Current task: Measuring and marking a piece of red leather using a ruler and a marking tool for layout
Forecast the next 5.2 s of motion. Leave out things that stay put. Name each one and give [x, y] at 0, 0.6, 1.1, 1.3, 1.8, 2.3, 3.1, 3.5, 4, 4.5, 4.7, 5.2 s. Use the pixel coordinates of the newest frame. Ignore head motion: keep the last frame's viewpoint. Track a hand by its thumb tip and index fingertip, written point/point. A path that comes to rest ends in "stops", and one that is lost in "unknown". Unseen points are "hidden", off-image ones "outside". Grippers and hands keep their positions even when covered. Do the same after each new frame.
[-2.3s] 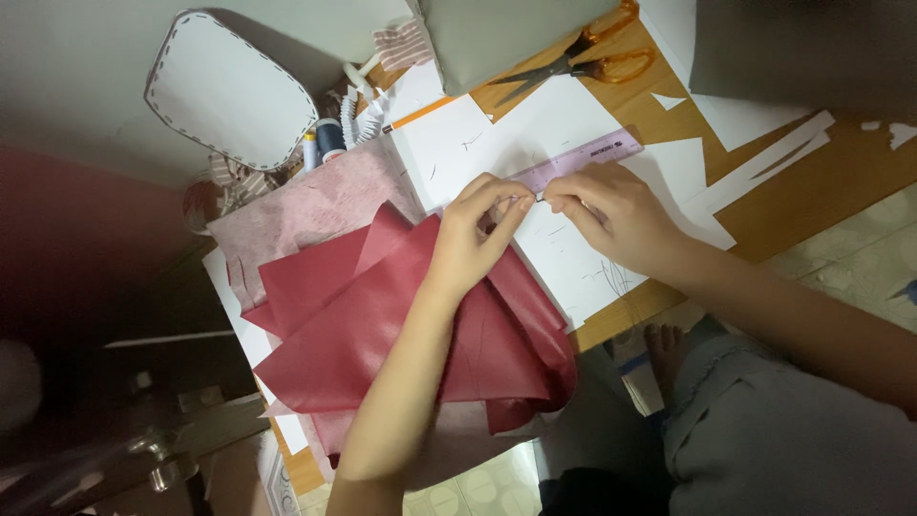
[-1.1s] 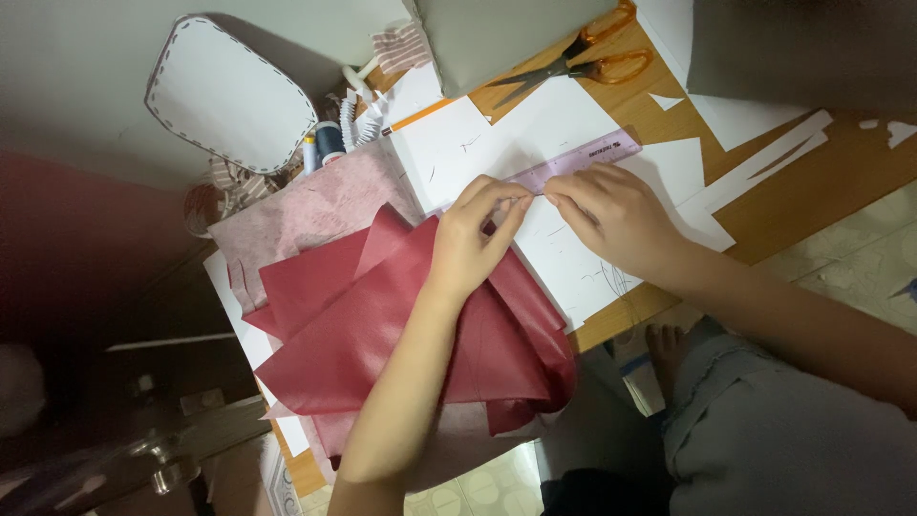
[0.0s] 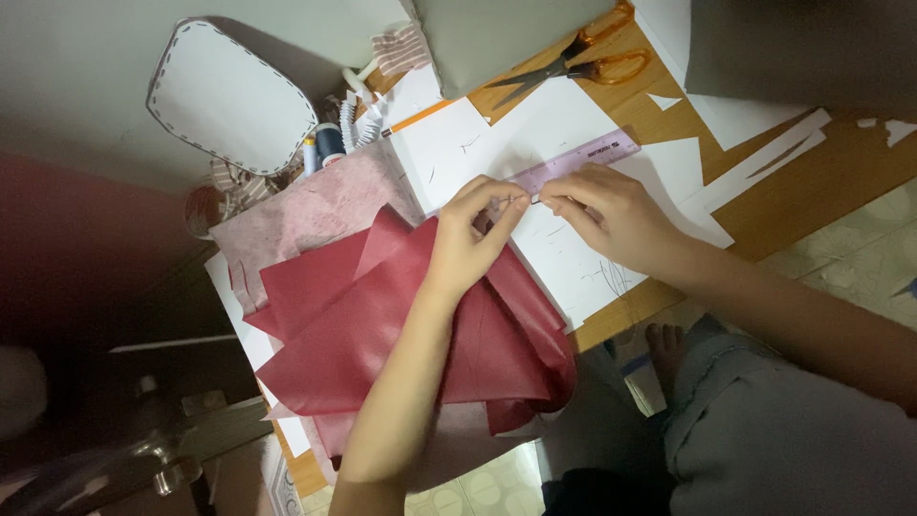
sewing needle with dark thread: [536, 201] [541, 192] [540, 194] [539, 195] [535, 199] [537, 200] [533, 196] [534, 194] [535, 191] [540, 179] [543, 176] [551, 169]
left hand: [525, 198]/[528, 192] [530, 203]/[534, 195] [529, 203]/[532, 196] [527, 201]/[531, 196] [526, 201]/[530, 199] [529, 203]/[530, 199] [521, 194]/[519, 195] [518, 194]/[517, 194] [507, 186]/[508, 185] [492, 179]/[496, 182] stops
right hand: [551, 202]/[538, 192] [557, 196]/[548, 191] [555, 194]/[544, 189] [555, 197]/[545, 192] [553, 200]/[540, 193] [550, 202]/[540, 192] [550, 200]/[546, 193] [552, 197]/[547, 190] [552, 195]/[548, 190] [562, 186]/[555, 181] [565, 181]/[560, 178] [566, 179]/[563, 171]

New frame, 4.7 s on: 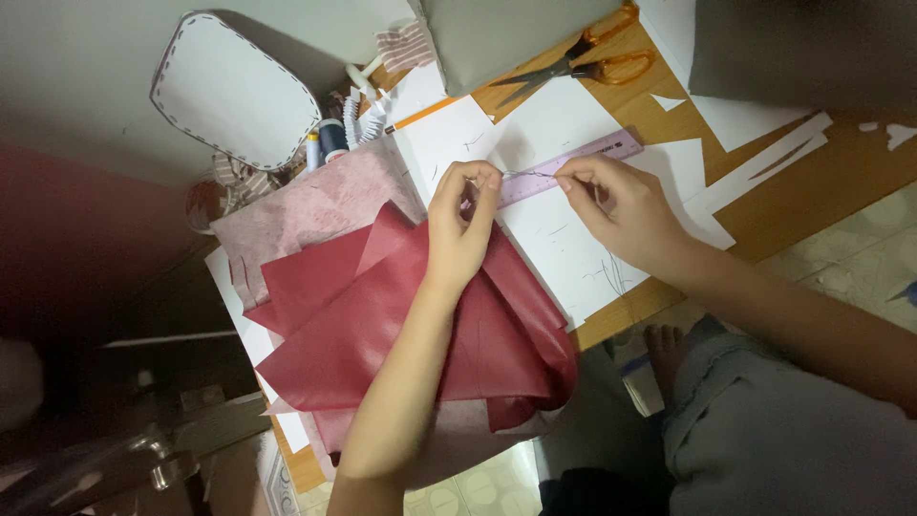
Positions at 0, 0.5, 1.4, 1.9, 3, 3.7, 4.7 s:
left hand: [492, 177]/[496, 180] [490, 175]/[492, 179] [503, 181]/[506, 178] [512, 183]/[516, 183] [494, 173]/[499, 171] [501, 175]/[506, 174] [507, 183]/[513, 179]
right hand: [567, 180]/[562, 177] [568, 178]/[566, 169] [553, 204]/[537, 166] [559, 179]/[549, 169] [545, 181]/[533, 136] [560, 161]/[549, 155] [552, 175]/[532, 161]

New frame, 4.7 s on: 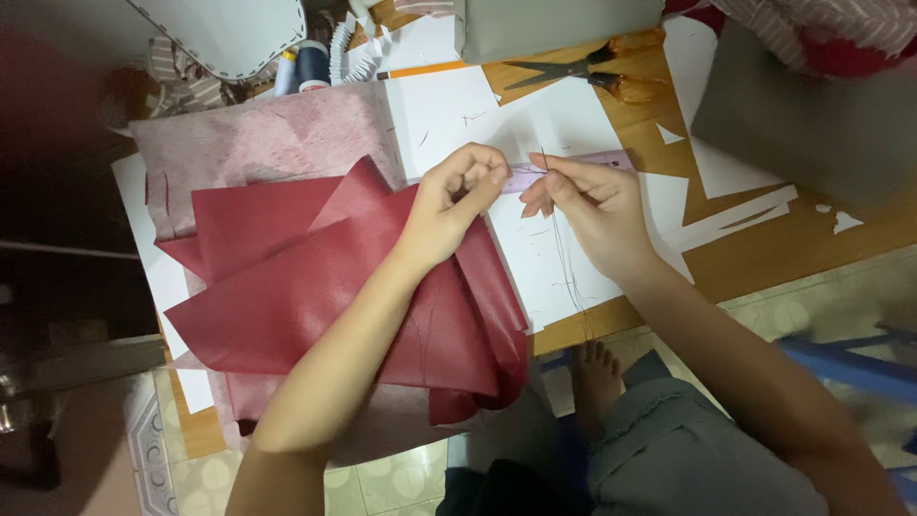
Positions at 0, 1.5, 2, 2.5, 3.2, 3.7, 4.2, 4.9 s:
sewing needle with dark thread: [546, 169] [549, 162] [551, 159] [532, 174] stops
left hand: [503, 174]/[509, 172] [502, 172]/[508, 170] [504, 171]/[508, 157] [512, 175]/[521, 147] [521, 180]/[524, 175] [511, 173]/[514, 169] stops
right hand: [549, 179]/[532, 158] [551, 171]/[541, 164] [554, 167]/[547, 165] [534, 184]/[531, 175] [525, 190]/[524, 182] [527, 189]/[526, 177] [527, 189]/[526, 176] [527, 192]/[525, 168]

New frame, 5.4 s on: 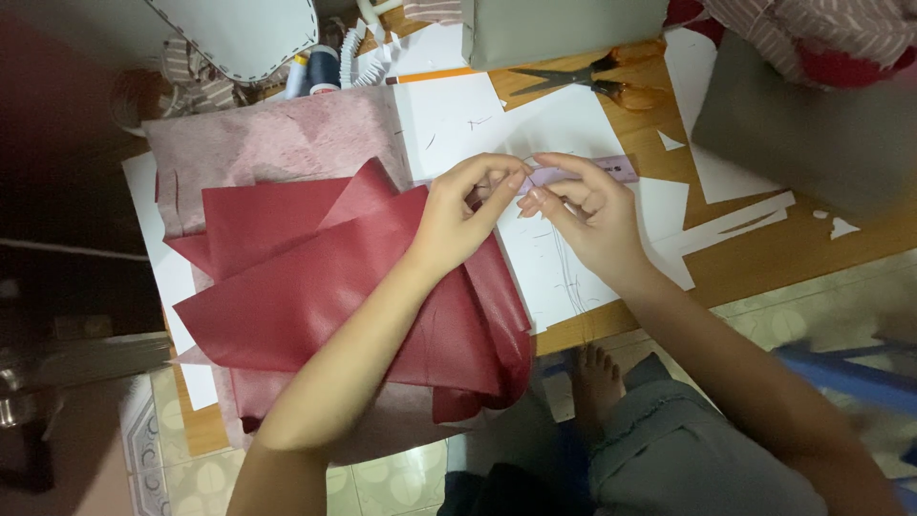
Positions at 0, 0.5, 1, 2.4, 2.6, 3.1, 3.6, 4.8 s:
left hand: [519, 178]/[528, 168] [507, 170]/[522, 151] [520, 175]/[532, 153] [523, 177]/[526, 176] [524, 179]/[526, 178] [526, 184]/[532, 179] [526, 184]/[533, 179] [531, 189]/[539, 183]
right hand: [535, 195]/[536, 159] [547, 181]/[544, 173] [541, 183]/[541, 182] [534, 195]/[534, 184] [539, 190]/[536, 183] [547, 183]/[525, 193] [540, 191]/[529, 206] [541, 200]/[524, 197]

